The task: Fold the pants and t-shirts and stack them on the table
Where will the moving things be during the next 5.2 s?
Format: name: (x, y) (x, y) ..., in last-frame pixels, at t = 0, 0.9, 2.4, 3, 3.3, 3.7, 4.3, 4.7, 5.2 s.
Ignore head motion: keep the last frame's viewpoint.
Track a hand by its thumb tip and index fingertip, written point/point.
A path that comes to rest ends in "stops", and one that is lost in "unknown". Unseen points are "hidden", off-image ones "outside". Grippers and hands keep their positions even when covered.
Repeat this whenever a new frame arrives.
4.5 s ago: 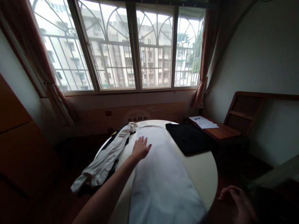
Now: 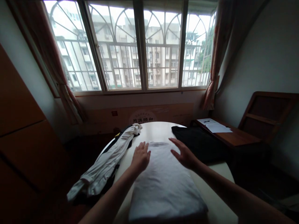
left hand: (149, 152)/(148, 145) (168, 196)/(160, 177) (152, 148)/(151, 143) (144, 142)/(148, 139) (138, 142)/(143, 139) (138, 140)/(141, 138) (150, 179)/(153, 166) (130, 186)/(134, 173) (140, 223)/(143, 198)
right hand: (171, 151)/(169, 139) (170, 178)/(168, 164) (165, 145)/(167, 140) (171, 138)/(167, 135) (176, 137)/(173, 134) (179, 134)/(175, 130) (179, 173)/(175, 162) (198, 174)/(193, 164) (191, 209)/(185, 180)

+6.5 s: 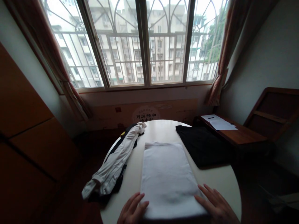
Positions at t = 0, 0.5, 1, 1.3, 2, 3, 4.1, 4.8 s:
white t-shirt: (168, 178) (171, 176) (197, 161) (213, 150) (200, 137) (202, 143) stops
left hand: (134, 213)/(146, 204) (144, 206)/(147, 197) (172, 145)/(167, 145) (190, 104)/(185, 106) (190, 147)/(195, 145) (205, 163)/(202, 151) (150, 154)/(155, 155) (149, 160)/(150, 157)
right hand: (217, 212)/(195, 197) (213, 204)/(205, 196) (250, 144)/(241, 141) (239, 100)/(235, 100) (231, 148)/(225, 144) (215, 140)/(210, 134) (169, 155)/(163, 145) (167, 158)/(161, 155)

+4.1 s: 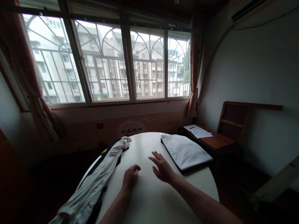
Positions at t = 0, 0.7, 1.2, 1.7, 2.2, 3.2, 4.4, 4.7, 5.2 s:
left hand: (135, 170)/(140, 170) (134, 176)/(135, 173) (136, 179)/(138, 176) (137, 177)/(140, 175) (138, 178)/(142, 176) (137, 175)/(141, 174) (135, 172)/(139, 171) stops
right hand: (155, 167)/(149, 157) (153, 172)/(147, 169) (155, 168)/(150, 168) (155, 168)/(150, 168) (155, 168)/(150, 167) (155, 168)/(150, 169) (156, 167)/(151, 166) stops

